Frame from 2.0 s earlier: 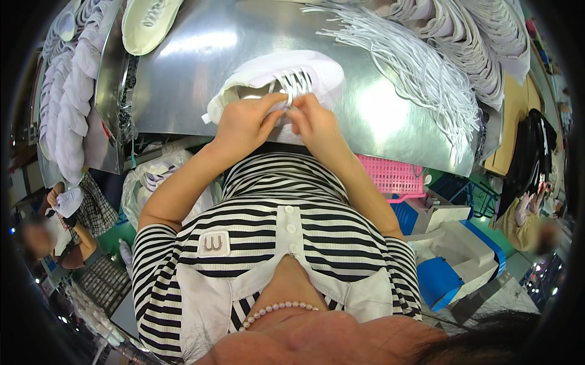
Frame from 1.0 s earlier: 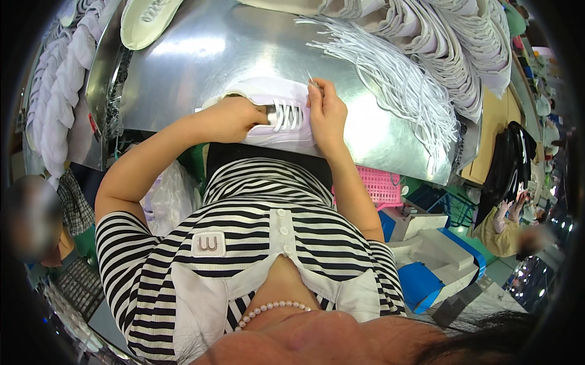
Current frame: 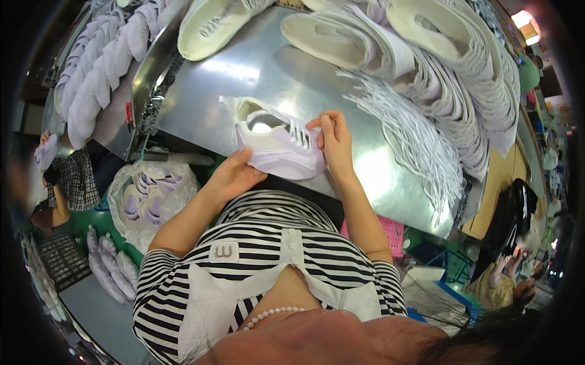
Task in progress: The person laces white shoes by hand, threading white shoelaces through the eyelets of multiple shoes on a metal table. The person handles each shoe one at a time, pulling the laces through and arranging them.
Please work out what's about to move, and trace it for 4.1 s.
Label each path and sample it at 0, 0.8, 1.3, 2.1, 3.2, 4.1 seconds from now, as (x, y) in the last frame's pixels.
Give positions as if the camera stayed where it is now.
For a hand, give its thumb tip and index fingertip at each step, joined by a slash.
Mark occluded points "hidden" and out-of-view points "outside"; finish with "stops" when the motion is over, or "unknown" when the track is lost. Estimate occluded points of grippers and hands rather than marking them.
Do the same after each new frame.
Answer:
white shoe upper: (277, 140) (220, 17) stops
white shoe upper: hidden hidden (278, 54) (280, 117) (310, 115) (285, 115)
white shoelace: hidden hidden hidden (297, 166) (320, 156) (299, 153)
small lacing awl: hidden hidden (369, 150) (326, 119) hidden hidden
left hand: (250, 149)/(264, 137) (258, 22)/(254, 9) (274, 53)/(271, 42) (300, 96)/(294, 116) (322, 125)/(322, 125) (296, 127)/(300, 125)
right hand: (322, 119)/(320, 118) (377, 104)/(379, 102) (344, 155)/(341, 149) (314, 118)/(320, 112) (330, 142)/(338, 137) (348, 138)/(360, 124)

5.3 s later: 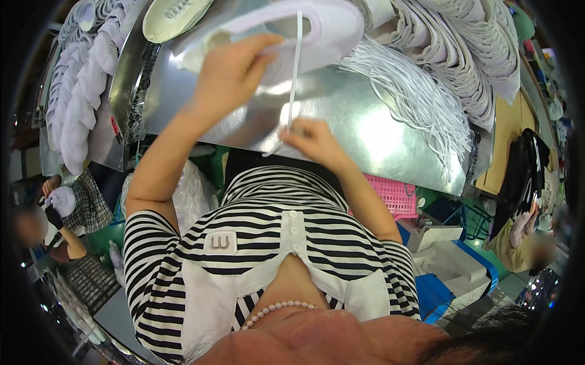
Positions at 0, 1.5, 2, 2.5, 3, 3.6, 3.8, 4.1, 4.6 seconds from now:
white shoe upper: (282, 38) (287, 96) (291, 93) (293, 92) (295, 90) (291, 90) (296, 88) (280, 94) (291, 103)
white shoelace: (294, 82) (315, 92) (310, 103) (316, 104) (314, 95) (303, 115) (309, 136) (304, 131) (310, 135)
small lacing awl: hidden (336, 72) (329, 111) hidden hidden hidden hidden (349, 90) (357, 105)
left hand: (266, 56)/(274, 40) (304, 103)/(296, 99) (306, 94)/(289, 99) (310, 93)/(290, 98) (307, 103)/(306, 94) (286, 115)/(295, 107) (289, 120)/(298, 111) (294, 100)/(293, 99) (304, 97)/(305, 96)
right hand: (285, 140)/(287, 139) (319, 75)/(320, 69) (316, 119)/(326, 109) (324, 121)/(333, 119) (317, 110)/(326, 110) (344, 133)/(352, 123) (356, 98)/(367, 91) (328, 96)/(342, 83) (337, 102)/(346, 100)

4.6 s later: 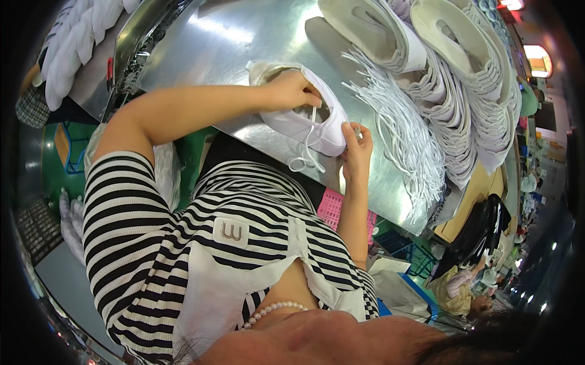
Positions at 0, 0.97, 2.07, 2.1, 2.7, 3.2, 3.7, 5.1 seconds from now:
white shoe upper: (300, 109) (291, 107) (310, 105) (308, 103) (300, 102) (300, 109) (314, 104) (307, 107)
white shoelace: (308, 146) (290, 114) (324, 118) (323, 117) (314, 120) (329, 126) (322, 120) (313, 126)
small lacing awl: (358, 133) (355, 131) (364, 121) (362, 120) (356, 125) (351, 128) (332, 136) hidden
left hand: (316, 109)/(316, 109) (227, 61)/(229, 58) (295, 95)/(298, 84) (290, 96)/(294, 85) (295, 109)/(292, 94) (322, 111)/(308, 116) (321, 112)/(306, 124) (308, 122)/(305, 127)
right hand: (343, 125)/(349, 125) (344, 121)/(352, 121) (346, 113)/(344, 110) (345, 113)/(343, 110) (323, 127)/(319, 117) (339, 121)/(334, 121) (319, 129)/(314, 130) (314, 121)/(321, 119)

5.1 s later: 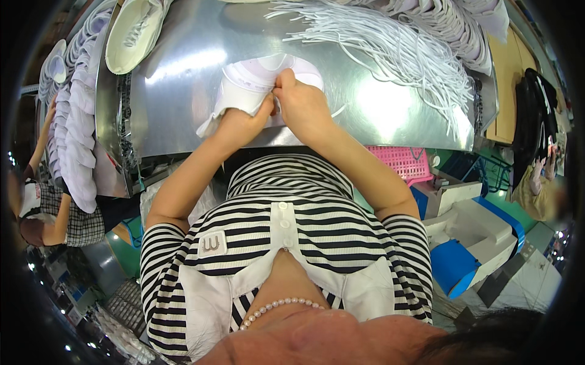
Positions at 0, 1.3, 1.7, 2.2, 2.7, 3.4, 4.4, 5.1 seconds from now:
white shoe upper: (261, 87) (256, 95) (258, 92) (260, 88) (259, 87) (264, 99) (296, 106) (271, 110)
white shoelace: (279, 99) (280, 92) (278, 91) (281, 91) (277, 91) (276, 118) (320, 99) (300, 112)
small lacing awl: hidden (293, 53) (283, 105) (277, 109) (274, 109) (270, 109) hidden (308, 80)
left hand: (269, 99)/(273, 104) (261, 118)/(255, 113) (268, 105)/(254, 97) (272, 110)/(259, 107) (267, 114)/(263, 101) (262, 132)/(265, 127) (287, 125)/(287, 87) (276, 99)/(272, 79)
right hand: (276, 93)/(283, 87) (294, 62)/(294, 56) (287, 112)/(287, 103) (283, 113)/(287, 109) (280, 109)/(286, 105) (278, 116)/(272, 107) (350, 39)/(354, 34) (290, 92)/(288, 83)

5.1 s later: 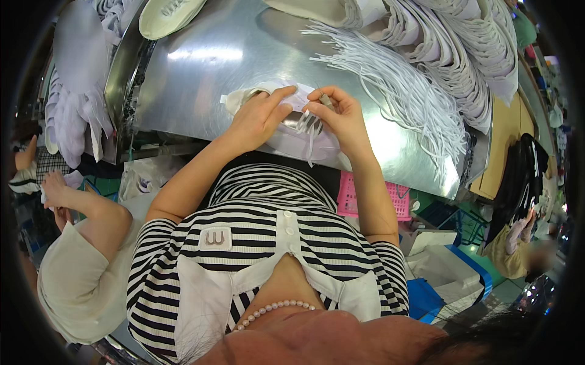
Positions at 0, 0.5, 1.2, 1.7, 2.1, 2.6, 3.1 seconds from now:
white shoe upper: (283, 119) (284, 118) (283, 118) (285, 114) (294, 104) stops
white shoelace: (310, 128) (310, 123) (306, 127) (308, 123) (312, 108) (314, 104) (312, 113)
small lacing awl: (325, 100) (324, 98) (310, 114) (322, 106) (331, 101) (334, 113) (337, 126)
left hand: (292, 110)/(292, 90) (297, 113)/(294, 89) (296, 117)/(292, 93) (290, 114)/(296, 92) (285, 105)/(292, 86) (298, 116)/(301, 104) (302, 119)/(302, 109)
right hand: (307, 107)/(307, 98) (305, 104)/(305, 96) (311, 120)/(317, 112) (314, 116)/(320, 109) (328, 107)/(335, 101) (311, 140)/(317, 139) (323, 122)/(320, 122)

